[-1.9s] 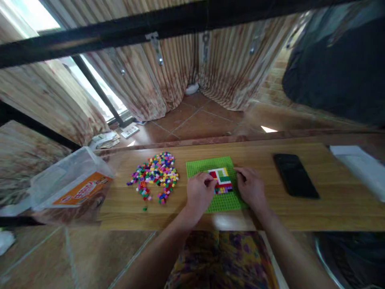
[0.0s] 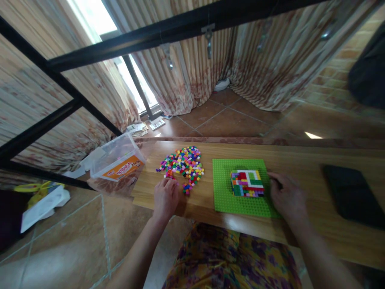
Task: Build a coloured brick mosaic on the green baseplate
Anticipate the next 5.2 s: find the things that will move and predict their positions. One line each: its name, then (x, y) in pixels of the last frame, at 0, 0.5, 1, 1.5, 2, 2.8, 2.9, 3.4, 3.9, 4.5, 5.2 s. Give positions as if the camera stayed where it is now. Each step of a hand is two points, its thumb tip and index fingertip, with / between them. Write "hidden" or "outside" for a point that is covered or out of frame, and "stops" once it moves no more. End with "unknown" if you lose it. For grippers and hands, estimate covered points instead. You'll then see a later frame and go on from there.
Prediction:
small pale pink brick: hidden (229, 188) hidden hidden hidden hidden hidden hidden hidden (237, 177) hidden
left hand: (177, 184)/(179, 185) (228, 189)/(232, 192) (245, 184)/(250, 185) (248, 184)/(249, 186) (248, 184)/(250, 187) (245, 187)/(249, 187) (246, 190)/(250, 188) (244, 193)/(249, 185) (244, 194)/(251, 187) (226, 199)/(232, 188) (191, 201)/(194, 191)
right hand: (271, 180)/(266, 175) (273, 179)/(265, 174) (273, 179)/(264, 174) (273, 179)/(265, 174) (273, 179)/(265, 174) (273, 178)/(265, 173) (273, 178)/(264, 174) (273, 178)/(264, 173) (272, 179)/(263, 173) (273, 176)/(267, 172) (236, 182)/(238, 165)

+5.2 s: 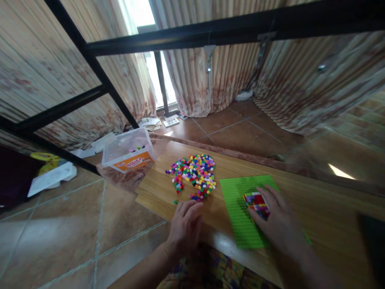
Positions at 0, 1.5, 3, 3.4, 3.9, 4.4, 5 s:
pile of loose coloured bricks: (194, 173) (195, 178) (190, 191) (188, 186) (194, 187) stops
magenta brick: hidden hidden hidden hidden (211, 191) (239, 212) (290, 226)
left hand: (198, 216)/(204, 206) (185, 160)/(183, 151) (183, 168)/(188, 163) (175, 190)/(171, 175) (184, 186)/(180, 172) stops
right hand: (251, 207)/(257, 188) (197, 159)/(197, 152) (195, 171)/(190, 167) (191, 190)/(192, 190) (213, 187)/(210, 189) (244, 217)/(239, 208) (298, 230)/(289, 225)

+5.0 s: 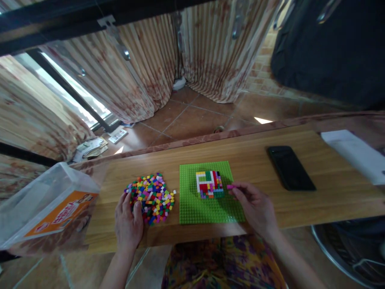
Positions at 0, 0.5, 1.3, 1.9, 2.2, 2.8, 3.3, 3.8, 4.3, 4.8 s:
magenta brick: (230, 187) (218, 172) (218, 171) (215, 173) (215, 174) (195, 193) hidden hidden hidden hidden
left hand: (137, 202)/(132, 192) (137, 202)/(132, 191) (136, 203)/(131, 191) (136, 203)/(132, 192) (136, 203)/(132, 191) (136, 204)/(132, 194) (137, 204)/(132, 194) (137, 204)/(132, 194) (147, 219)/(142, 206) (144, 218)/(145, 212)
right hand: (233, 188)/(230, 186) (221, 172)/(219, 172) (220, 173)/(217, 171) (218, 175)/(214, 172) (217, 177)/(214, 172) (195, 199)/(192, 192) (165, 202)/(161, 201) (161, 198)/(161, 199) (148, 212)/(143, 210) (149, 214)/(144, 215)

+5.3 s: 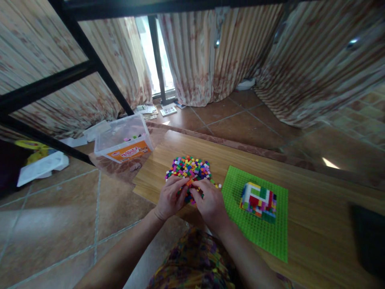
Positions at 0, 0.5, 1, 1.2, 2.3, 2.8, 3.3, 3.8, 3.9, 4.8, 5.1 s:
white brick: hidden hidden hidden hidden hidden hidden hidden (241, 188) (268, 195) (275, 195) (274, 195)
right hand: (192, 188)/(189, 186) (193, 189)/(188, 190) (205, 183)/(201, 184) (214, 181)/(209, 179) (212, 181)/(205, 180) (200, 178)/(197, 178) (198, 178)/(198, 180) (247, 192)/(241, 188) (273, 200)/(268, 194) (284, 197)/(276, 191) (282, 192)/(271, 188)

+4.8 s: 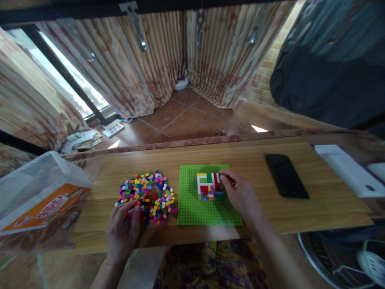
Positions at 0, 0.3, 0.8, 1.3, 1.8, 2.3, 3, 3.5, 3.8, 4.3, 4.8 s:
orange brick: (138, 204) (138, 203) (138, 204) (135, 205) (177, 211) (191, 220) (199, 218) (222, 192) (216, 191) (216, 191) (213, 191)
left hand: (138, 209)/(138, 204) (138, 208)/(138, 203) (138, 208)/(137, 203) (135, 210)/(135, 205) (177, 219)/(178, 207) (192, 228)/(193, 216) (191, 223)/(195, 231) (195, 226)/(198, 229) stops
right hand: (223, 176)/(219, 173) (221, 173)/(216, 172) (217, 174)/(213, 173) (219, 173)/(217, 168) (206, 214)/(199, 207) (198, 228)/(188, 221) (201, 222)/(197, 218) (221, 195)/(219, 192) (217, 195)/(214, 189) (224, 187)/(224, 179) (216, 186)/(221, 174)

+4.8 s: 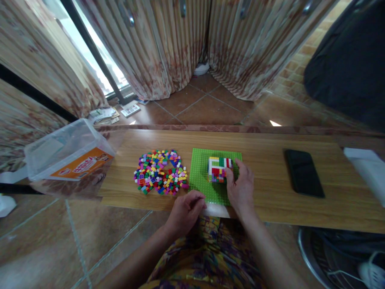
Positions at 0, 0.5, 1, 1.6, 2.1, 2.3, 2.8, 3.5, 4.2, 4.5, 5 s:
magenta brick: (185, 186) (185, 186) (185, 186) (185, 185) (236, 164) (236, 161) (233, 162) (232, 162) (226, 162) (226, 162) (233, 159)
left hand: (204, 201)/(206, 205) (204, 202)/(206, 206) (181, 203)/(185, 205) (177, 196)/(180, 194) (178, 194)/(180, 192) (178, 194)/(179, 191) (177, 194)/(180, 191) (178, 194)/(180, 192) (187, 203)/(186, 195) (201, 208)/(202, 195) (202, 204)/(208, 197)
right hand: (228, 169)/(234, 160) (228, 169)/(230, 160) (231, 179)/(227, 173) (185, 188)/(184, 187) (237, 165)/(233, 162) (238, 161)/(235, 160) (237, 160)/(231, 166) (234, 158)/(230, 157) (229, 159)/(224, 159) (229, 159)/(224, 160) (238, 157)/(229, 158)

